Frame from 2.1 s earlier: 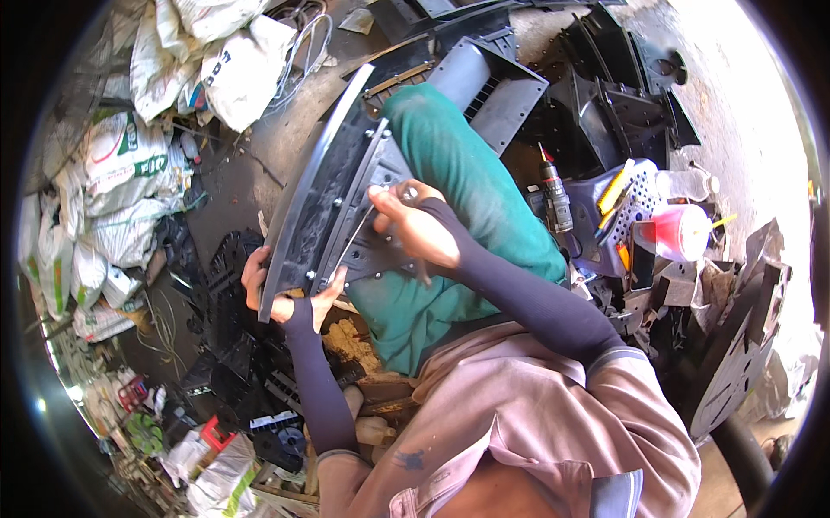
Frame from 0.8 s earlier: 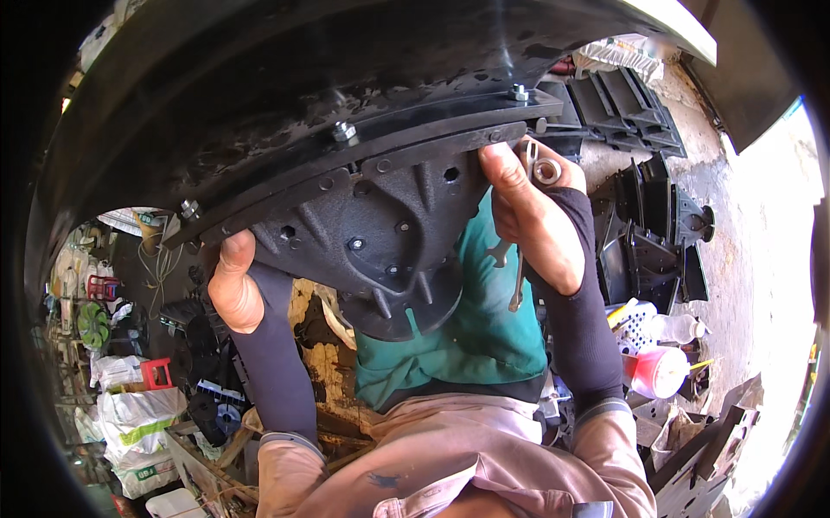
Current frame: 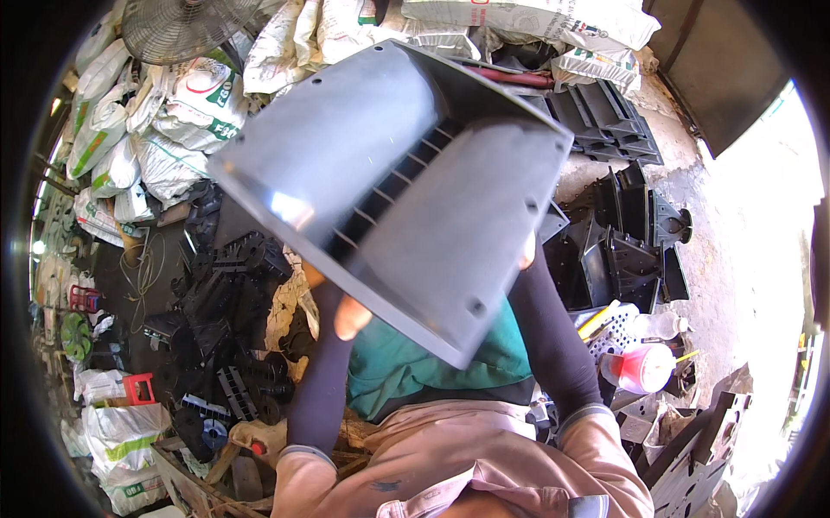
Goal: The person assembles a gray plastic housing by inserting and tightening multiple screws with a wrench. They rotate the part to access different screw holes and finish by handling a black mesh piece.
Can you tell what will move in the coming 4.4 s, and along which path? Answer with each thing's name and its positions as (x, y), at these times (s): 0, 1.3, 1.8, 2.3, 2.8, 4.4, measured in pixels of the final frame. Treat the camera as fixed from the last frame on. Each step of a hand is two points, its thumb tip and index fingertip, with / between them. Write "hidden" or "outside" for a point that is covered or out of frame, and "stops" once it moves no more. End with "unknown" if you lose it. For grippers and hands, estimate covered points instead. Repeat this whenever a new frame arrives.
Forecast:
gray plastic horn-shaped housing: (396, 194) (417, 135) (586, 130) (577, 161) (576, 170) (566, 160)
pair of metal wrenches: hidden hidden (590, 191) (579, 208) (581, 233) (392, 278)
left hand: (373, 240)/(366, 217) (395, 208)/(356, 156) (372, 242)/(342, 216) (366, 246)/(340, 227) (364, 243)/(340, 226) (391, 282)/(408, 294)
right hand: (484, 170)/(463, 168) (490, 145)/(469, 144) (625, 149)/(612, 145) (598, 172)/(590, 173) (595, 192)/(587, 188) (583, 386)/(616, 383)

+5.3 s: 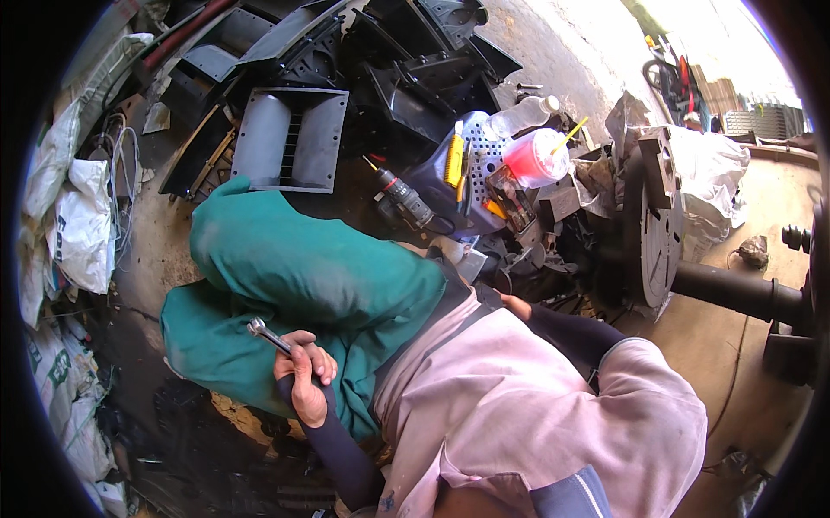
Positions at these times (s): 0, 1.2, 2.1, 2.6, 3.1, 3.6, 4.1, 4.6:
pair of metal wrenches: (276, 341) (346, 365) (361, 398) (356, 401) (353, 391) (375, 414) (379, 421) (390, 435)
black mesh pouch: (490, 298) (423, 365) (429, 379) (432, 376) (426, 386) (440, 391) (453, 389) (461, 401)
left hand: (290, 347)/(309, 337) (413, 395)/(358, 364) (387, 420)/(362, 386) (408, 416)/(356, 387) (407, 416)/(354, 377) (447, 438)/(380, 379) (460, 435)/(387, 390) (472, 438)/(392, 416)
right hand: (491, 283)/(474, 298) (455, 361)/(415, 314) (471, 392)/(440, 350) (474, 377)/(411, 346) (472, 384)/(424, 350) (473, 387)/(418, 365) (514, 390)/(435, 364) (509, 404)/(443, 378)

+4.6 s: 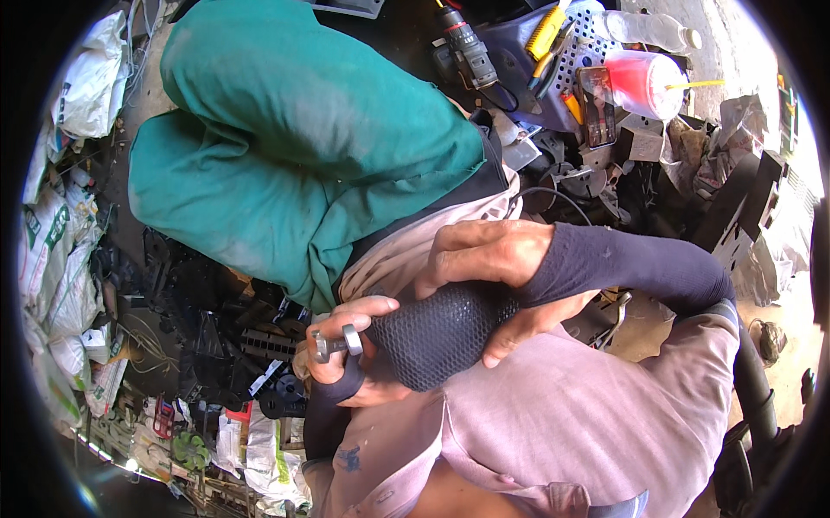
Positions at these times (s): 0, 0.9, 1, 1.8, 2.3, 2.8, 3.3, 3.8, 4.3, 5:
pair of metal wrenches: (336, 344) (345, 357) (335, 352) (314, 288) (321, 291) (318, 287) (325, 281) (329, 249) (303, 243) (370, 236)
black mesh pouch: (438, 334) (454, 327) (456, 314) (426, 309) (425, 312) (422, 314) (433, 281) (517, 193) (567, 186) hidden
left hand: (433, 380)/(344, 323) (441, 386)/(341, 333) (424, 389)/(339, 313) (368, 344)/(337, 257) (392, 348)/(337, 263) (403, 335)/(339, 267) (389, 321)/(344, 255) (343, 262)/(343, 251) (321, 264)/(329, 253) (398, 267)/(387, 256)
right hand: (493, 366)/(427, 297) (490, 343)/(453, 279) (501, 339)/(448, 263) (492, 339)/(455, 257) (482, 320)/(459, 260) (473, 327)/(459, 264) (487, 312)/(451, 225) (555, 161)/(529, 170) (580, 175)/(564, 175) (404, 251)/(394, 226)

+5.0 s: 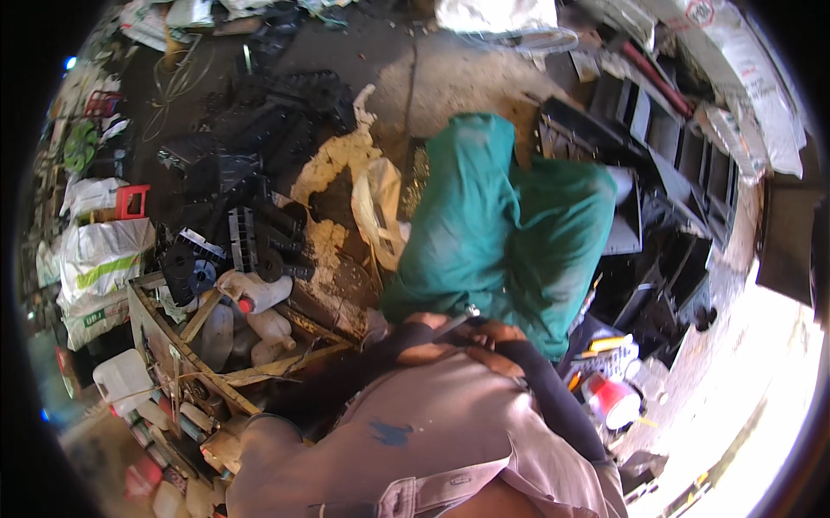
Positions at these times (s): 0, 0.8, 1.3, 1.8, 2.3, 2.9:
pair of metal wrenches: (454, 322) (453, 321) (443, 300) (365, 319) (460, 209) (507, 236)
black mesh pouch: hidden hidden hidden (582, 372) (615, 259) (496, 302)
left hand: (447, 353)/(440, 339) (447, 345)/(441, 332) (446, 329)/(440, 308) (371, 341)/(375, 334) (457, 222)/(459, 227) (494, 255)/(495, 240)
right hand: (468, 352)/(471, 335) (465, 352)/(470, 341) (486, 341)/(489, 323) (616, 348)/(601, 346) (673, 353)/(636, 348) (504, 350)/(496, 337)

